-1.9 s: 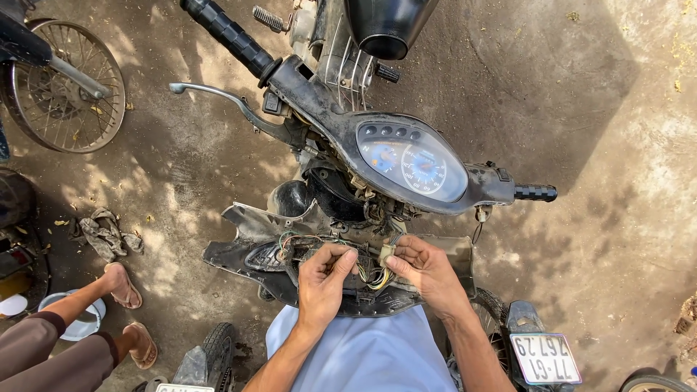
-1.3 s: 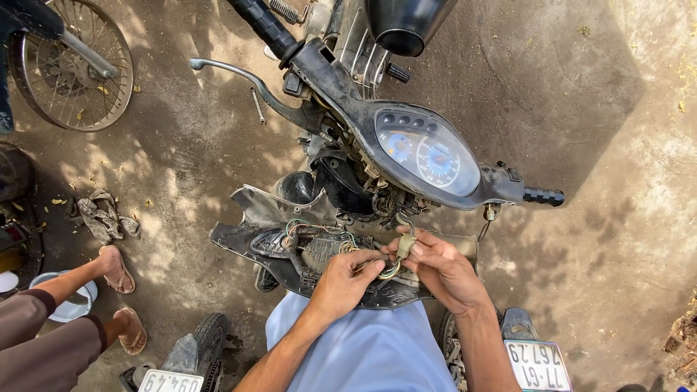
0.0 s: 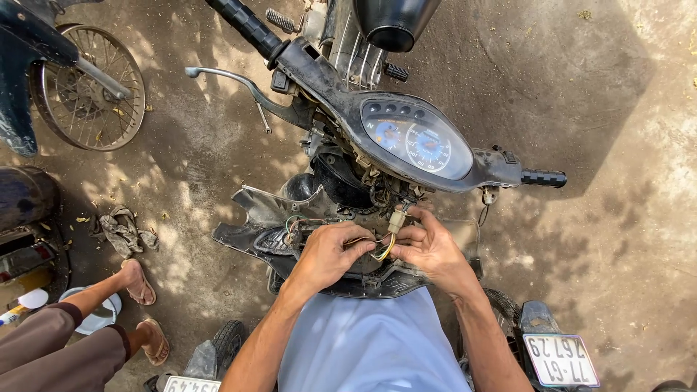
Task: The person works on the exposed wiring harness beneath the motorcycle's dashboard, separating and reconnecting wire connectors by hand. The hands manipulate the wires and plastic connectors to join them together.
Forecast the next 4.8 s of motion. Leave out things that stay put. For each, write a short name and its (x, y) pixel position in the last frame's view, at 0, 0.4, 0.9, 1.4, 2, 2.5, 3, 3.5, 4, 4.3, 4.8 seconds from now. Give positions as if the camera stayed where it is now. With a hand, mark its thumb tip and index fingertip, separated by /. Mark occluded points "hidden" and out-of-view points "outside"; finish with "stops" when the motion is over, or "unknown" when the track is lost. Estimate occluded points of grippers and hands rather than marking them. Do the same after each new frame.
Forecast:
beige connector with yellow and green wires: (396, 222) (394, 229) (400, 223) (397, 227) hidden hidden (379, 253) (385, 261) (390, 270) (384, 268) (377, 261)
small white harness plug: (401, 212) (398, 219) (404, 214) (404, 219) hidden hidden (392, 230) (406, 234) (412, 235) (410, 235) (400, 226)
left hand: (371, 242)/(375, 237) (370, 261)/(372, 246) (379, 257)/(376, 247) (396, 231)/(395, 221) (375, 232)/(379, 230) (328, 206)/(326, 206) (387, 256)/(385, 243) (393, 269)/(393, 250) (399, 280)/(398, 262) (382, 265)/(385, 253) (384, 237)/(381, 232)
right hand: (392, 253)/(402, 212) (382, 261)/(389, 217) (394, 255)/(404, 216) (402, 224)/(395, 218) (412, 225)/(396, 210) unknown

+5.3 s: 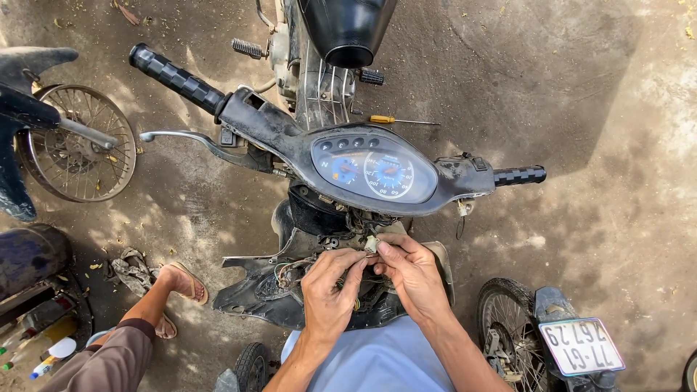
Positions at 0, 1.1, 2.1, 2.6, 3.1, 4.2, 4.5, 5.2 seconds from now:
small white harness plug: (371, 244) (366, 246) (368, 248) (366, 248) (336, 235) (359, 241) stops
short orange jumper wire: (367, 256) hidden (360, 271) (344, 269) (317, 224) (346, 255) stops
left hand: (364, 261)/(365, 254) (360, 261)/(359, 253) (352, 287)/(355, 266) (317, 259)/(327, 253) (308, 195)/(312, 195) (339, 261)/(340, 256) stops
right hand: (380, 247)/(378, 240) (373, 253)/(376, 245) (371, 259)/(374, 244) (368, 259)/(375, 244) (339, 240)/(346, 226) (363, 251)/(367, 234) stops

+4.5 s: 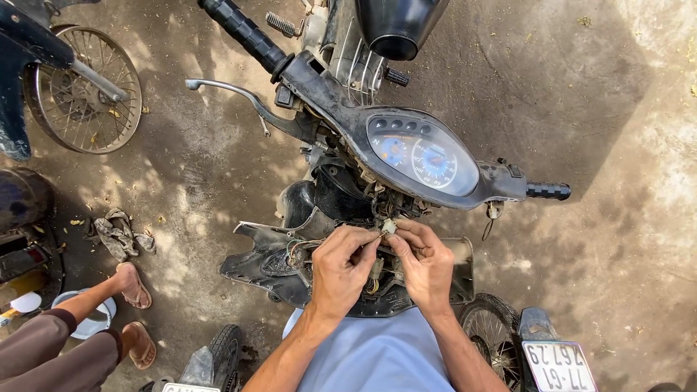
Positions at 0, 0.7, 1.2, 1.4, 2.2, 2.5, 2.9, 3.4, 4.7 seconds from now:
beige connector with yellow and green wires: (377, 269) (377, 269) (377, 269) (377, 269) (377, 269) (377, 269) (377, 269) (377, 269) (360, 261)
small white harness plug: (389, 226) (388, 226) (388, 227) (388, 227) (386, 241) (388, 240) (394, 238) (392, 242) (405, 244)
short orange jumper wire: (380, 235) (379, 235) (379, 236) (379, 235) (367, 250) (343, 239) hidden hidden hidden
left hand: (376, 238)/(381, 236) (375, 236)/(380, 235) (375, 237)/(380, 236) (374, 238)/(379, 237) (345, 245)/(345, 243) (330, 241)/(331, 237) (282, 247)/(284, 245) (266, 254)/(284, 257) (353, 279)/(349, 258)
right hand: (391, 236)/(398, 219) (390, 235)/(397, 219) (390, 235)/(397, 220) (390, 235)/(397, 220) (386, 252)/(395, 240) (387, 252)/(397, 239) (393, 252)/(402, 235) (393, 254)/(405, 236) (361, 266)/(363, 256)

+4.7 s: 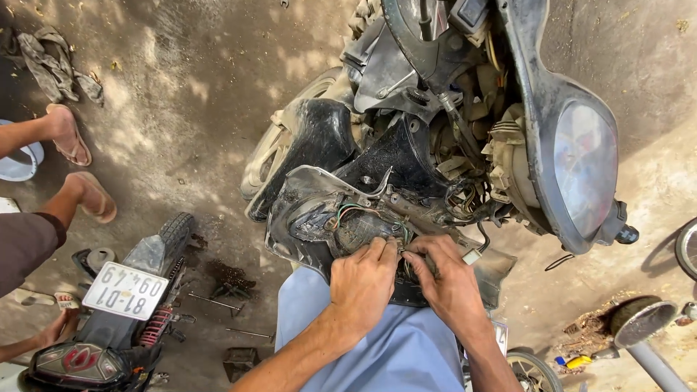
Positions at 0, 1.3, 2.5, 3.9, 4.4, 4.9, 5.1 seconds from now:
beige connector with yellow and green wires: (407, 253) (423, 250) (433, 269) hidden (447, 326) (452, 328) (469, 299)
left hand: (386, 264)/(390, 240) (396, 250)/(389, 244) (399, 256)/(394, 245) (392, 248)/(397, 243) (404, 273)/(403, 260) (429, 326)/(439, 297) (444, 324)/(446, 296)
right hand: (407, 259)/(410, 246) (407, 239)/(405, 239) (413, 257)/(414, 253) (416, 299)/(423, 288) (431, 331)/(440, 311) (438, 329)/(456, 317) (461, 297)/(460, 291)

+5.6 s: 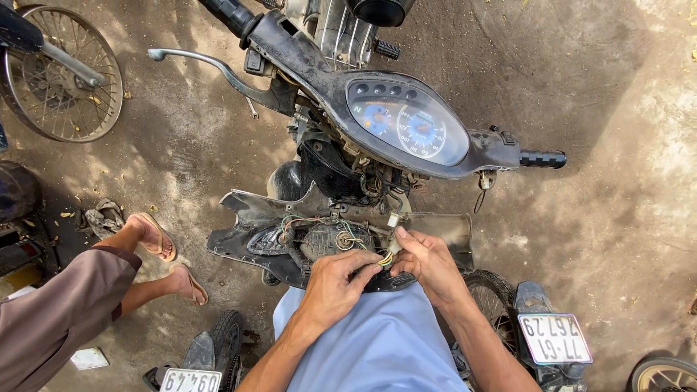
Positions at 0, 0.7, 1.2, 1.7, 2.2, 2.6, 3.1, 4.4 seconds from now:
beige connector with yellow and green wires: (394, 245) (389, 245) (380, 244) (386, 234) (381, 220) (378, 226) (375, 224) (387, 224)
small white harness plug: (393, 220) (393, 220) (393, 221) (393, 221) (394, 217) (394, 211) (387, 207) (389, 214)
left hand: (380, 267)/(382, 260) (373, 250)/(367, 253) (378, 256)/(376, 246) (376, 245)/(380, 240) (373, 231)/(375, 217) (369, 226)/(376, 223) (371, 224)/(377, 222) (384, 233)/(383, 210)
right hand: (396, 231)/(393, 249) (387, 232)/(385, 245) (408, 225)/(397, 218) (392, 230)/(397, 217) (397, 225)/(400, 211) (400, 213)/(400, 202) (393, 209)/(396, 200) (396, 220)/(392, 214)

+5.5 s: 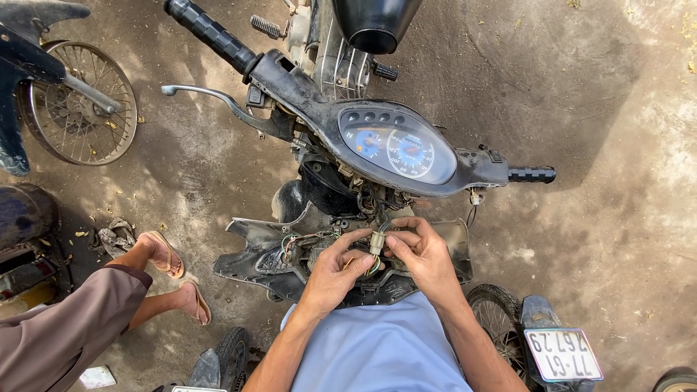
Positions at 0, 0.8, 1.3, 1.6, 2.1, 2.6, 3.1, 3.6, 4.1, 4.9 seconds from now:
black plastic headlight cowl: (344, 261) (344, 261) (343, 260) (345, 261) (346, 257) (356, 271) (354, 257) (349, 258) (353, 257) (357, 256)
left hand: (370, 256)/(368, 232) (350, 236)/(355, 227) (329, 258)/(332, 256) (327, 261)/(334, 261) (327, 247)/(327, 241) (355, 245)/(351, 233) (348, 249)/(338, 243) (347, 249)/(342, 241) (332, 244)/(333, 248) (341, 247)/(326, 249)
right hand: (390, 237)/(392, 223) (377, 236)/(375, 237) (373, 283)/(390, 262) (403, 302)/(394, 292) (410, 283)/(405, 281) (423, 270)/(414, 258) (409, 285)/(423, 272) (403, 282)/(419, 270) (357, 305)/(379, 295) (355, 301)/(374, 290)

